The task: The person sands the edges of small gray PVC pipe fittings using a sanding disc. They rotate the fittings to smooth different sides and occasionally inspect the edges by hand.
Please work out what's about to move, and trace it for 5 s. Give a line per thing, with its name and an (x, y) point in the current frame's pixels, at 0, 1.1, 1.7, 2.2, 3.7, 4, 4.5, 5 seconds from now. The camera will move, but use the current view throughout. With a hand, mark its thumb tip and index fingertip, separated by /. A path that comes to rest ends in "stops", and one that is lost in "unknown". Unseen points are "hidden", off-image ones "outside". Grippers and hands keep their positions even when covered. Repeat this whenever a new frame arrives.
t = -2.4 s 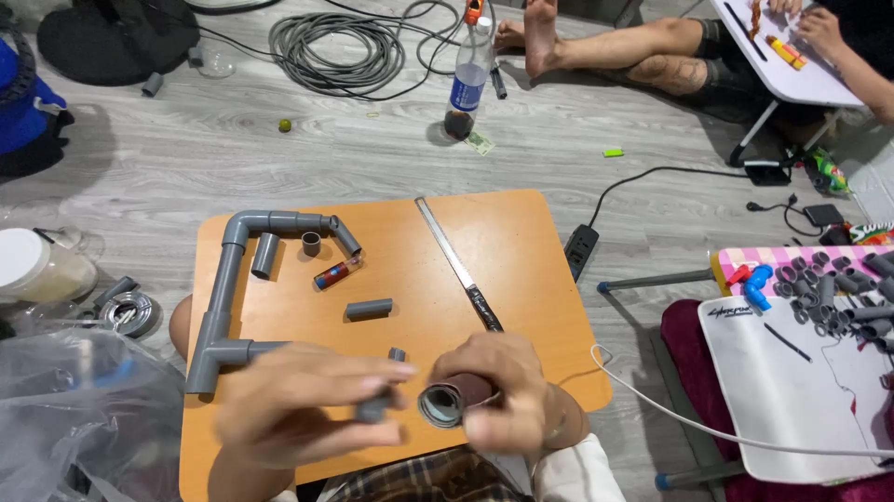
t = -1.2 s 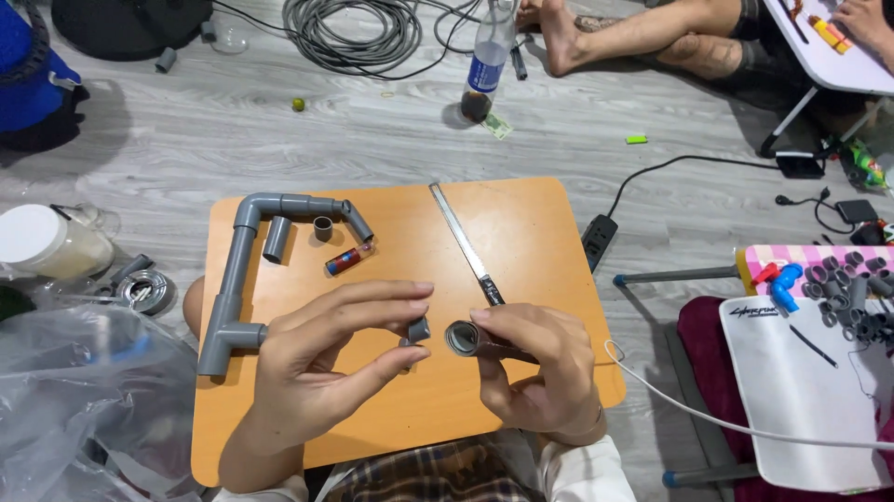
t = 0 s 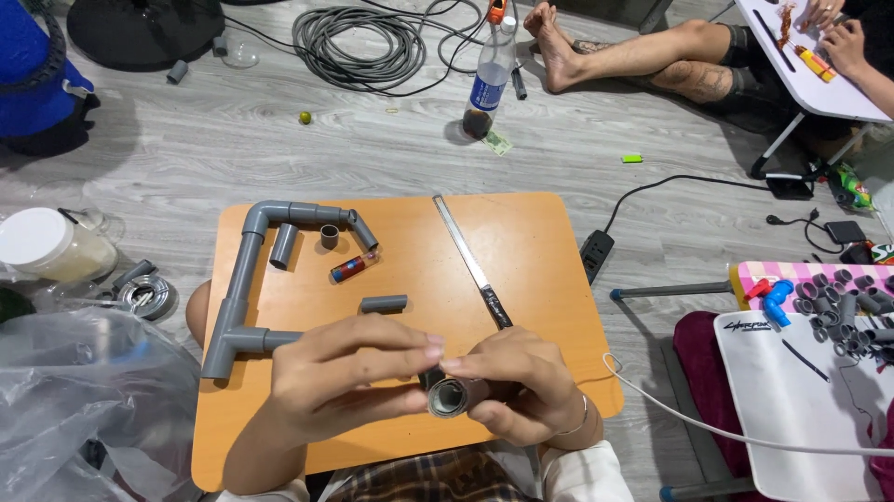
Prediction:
small gray PVC ring: (430, 378) hidden (441, 375) (446, 352) (450, 354) (433, 347) (440, 349) (447, 351)
rolled brown sandpaper: (457, 395) (450, 396) (459, 403) (491, 341) (492, 388) (506, 353) (482, 363) (512, 353)
left hand: (429, 395)/(429, 355) (446, 414)/(431, 375) (447, 419)/(419, 387) (455, 384)/(434, 361) (446, 387)/(444, 369) (445, 364)/(450, 359) (446, 357)/(466, 339) (449, 380)/(439, 313)
right hand: (478, 408)/(452, 365) (471, 407)/(446, 364) (465, 410)/(455, 369) (502, 356)/(489, 315) (503, 396)/(497, 368) (513, 355)/(516, 334) (479, 354)/(462, 327) (512, 370)/(500, 326)

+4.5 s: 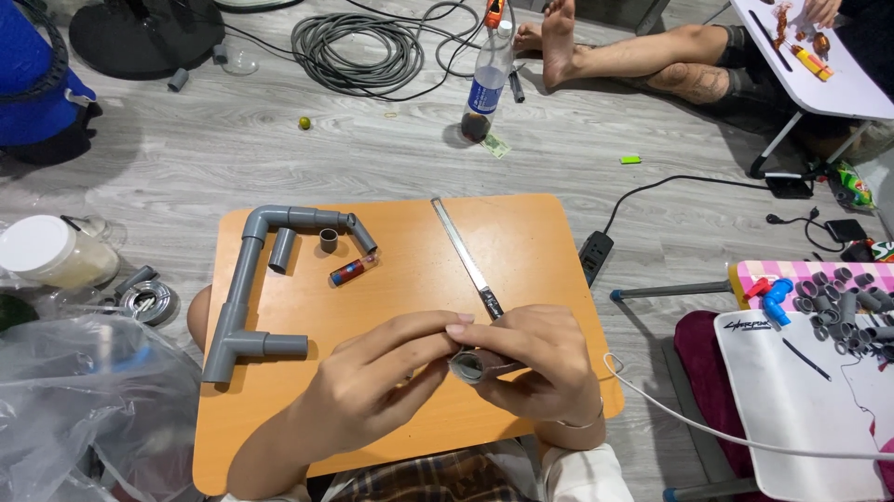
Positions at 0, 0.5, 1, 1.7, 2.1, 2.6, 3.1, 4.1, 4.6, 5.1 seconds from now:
small gray PVC ring: (436, 350) (443, 352) (448, 354) (442, 360) (446, 371) (438, 366) (445, 358) (435, 360) (443, 362) (443, 359)
rolled brown sandpaper: (479, 364) (508, 354) (480, 365) (481, 358) (479, 361) (467, 363) (474, 379) stops
left hand: (443, 358)/(462, 340) (446, 380)/(434, 314) (447, 377)/(447, 340) (436, 386)/(391, 352) (439, 392)/(403, 365) (441, 393)/(407, 364) (439, 387)/(414, 352) (437, 378)/(438, 324) (445, 387)/(431, 319) (448, 392)/(433, 328)
right hand: (476, 356)/(459, 328) (508, 370)/(496, 327) (487, 380)/(478, 341) (485, 368)/(487, 335) (481, 366)/(484, 337) (472, 377)/(473, 339) (479, 387)/(471, 352) (481, 383)/(476, 346) (494, 386)/(481, 353) (489, 370)/(486, 357)

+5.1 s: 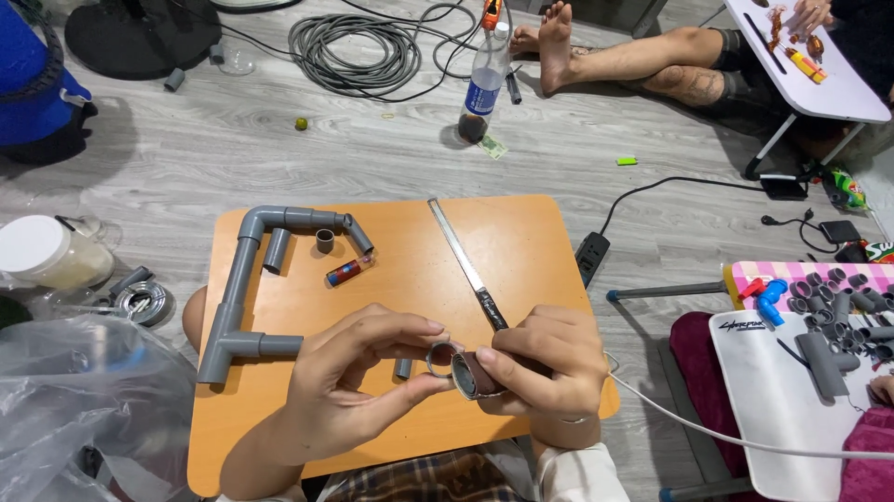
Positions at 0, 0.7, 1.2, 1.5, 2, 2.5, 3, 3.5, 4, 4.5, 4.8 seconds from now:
small gray PVC ring: (441, 358) (434, 384) (432, 375) (431, 391) (433, 400) (430, 425) (436, 396) (436, 407) (444, 388) (446, 389) (444, 395)
rolled brown sandpaper: (476, 374) (470, 391) (477, 402) (461, 403) (464, 412) (492, 429) (476, 399) (475, 417) (477, 418) (468, 426) (467, 434)
left hand: (447, 391)/(432, 327) (441, 408)/(428, 370) (437, 407)/(414, 317) (431, 422)/(413, 348) (434, 424)/(418, 375) (435, 455)/(394, 393) (444, 423)/(393, 363) (442, 444)/(401, 380) (436, 416)/(409, 361) (434, 414)/(432, 364) (431, 421)/(430, 376)
right hand: (488, 370)/(485, 357) (487, 391)/(470, 365) (481, 413)/(471, 371) (474, 403)/(461, 369) (490, 411)/(466, 380) (485, 426)/(486, 393) (484, 417)/(474, 366) (479, 416)/(464, 385) (483, 410)/(473, 380) (462, 414)/(460, 391) (455, 426)/(460, 398)

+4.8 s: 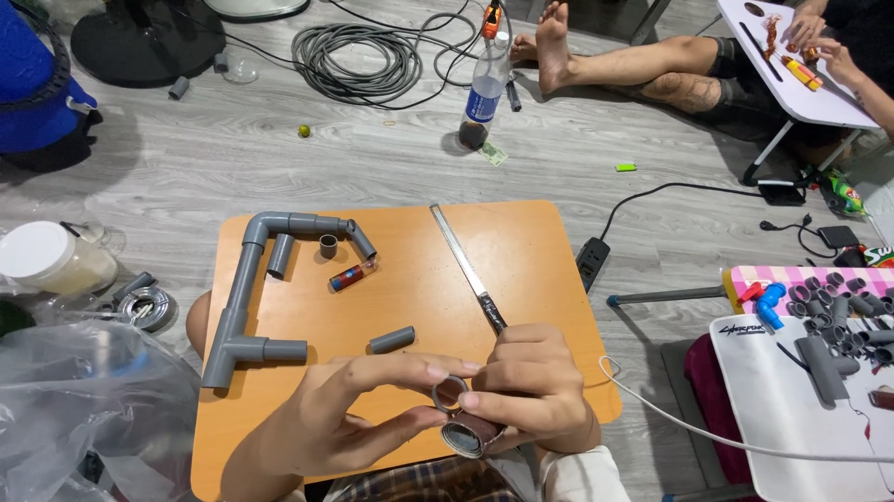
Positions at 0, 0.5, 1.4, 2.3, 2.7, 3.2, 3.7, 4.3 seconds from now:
small gray PVC ring: (448, 393) (447, 394) (445, 399) (434, 404) (451, 373) (443, 368) (439, 370) (457, 377)
rolled brown sandpaper: (471, 432) (469, 434) (470, 435) (469, 413) (478, 356) (490, 386) (477, 394) (483, 413)
left hand: (435, 420)/(435, 374) (435, 423)/(431, 375) (435, 428)/(427, 374) (444, 422)/(433, 386) (458, 401)/(444, 359) (451, 404)/(427, 365) (441, 406)/(422, 360) (454, 393)/(445, 376)
right hand: (458, 425)/(463, 397) (461, 428)/(461, 401) (464, 426)/(465, 402) (471, 407)/(460, 379) (491, 367)/(480, 327) (502, 390)/(481, 358) (473, 380)/(472, 363) (479, 401)/(480, 384)

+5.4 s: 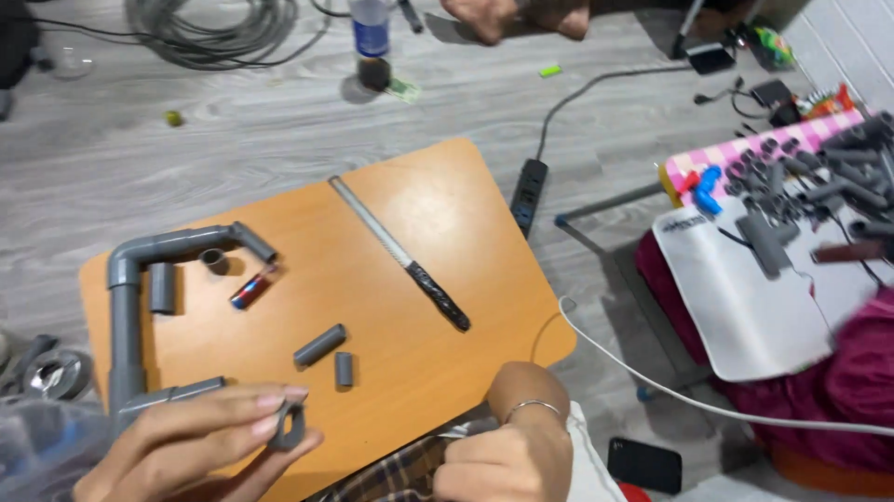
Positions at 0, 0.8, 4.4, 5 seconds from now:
small gray PVC ring: (288, 425) (329, 427) (371, 408) (319, 466)
rolled brown sandpaper: hidden (431, 398) (433, 421) (463, 413)
left hand: (280, 480)/(274, 419) (347, 466)/(319, 427) (358, 490)/(316, 421) (331, 481)/(314, 448)

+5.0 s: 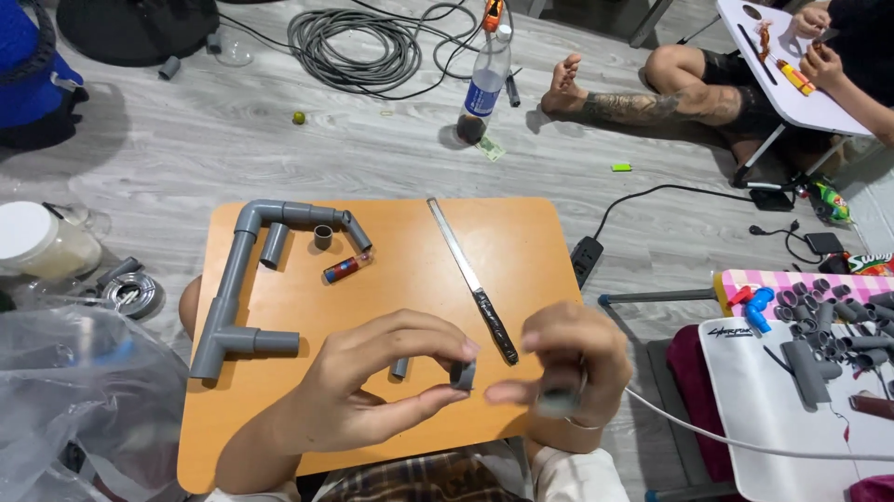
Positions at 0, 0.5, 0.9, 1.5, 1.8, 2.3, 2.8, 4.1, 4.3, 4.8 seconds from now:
small gray PVC ring: (462, 375) (449, 347) (450, 343) (443, 346) (442, 345) (441, 369) (434, 365) (458, 382) (458, 386) (463, 406)
rolled brown sandpaper: (559, 390) (511, 333) (493, 357) (475, 355) (476, 343) (472, 369) (465, 343) (487, 363) (486, 370) (489, 399)
left hand: (463, 393)/(468, 357) (441, 360)/(451, 326) (439, 371)/(455, 352) (428, 361)/(438, 330) (427, 359)/(431, 334) (422, 384)/(433, 355) (422, 389)/(428, 353) (454, 401)/(462, 355) (454, 410)/(460, 360) (458, 435)/(460, 388)
right hand: (484, 395)/(534, 339) (517, 342)/(512, 314) (474, 361)/(464, 326) (466, 353)/(452, 340) (468, 348)/(456, 335) (464, 377)/(447, 365) (467, 351)/(443, 359) (491, 370)/(442, 330) (487, 382)/(442, 334) (476, 434)/(436, 358)

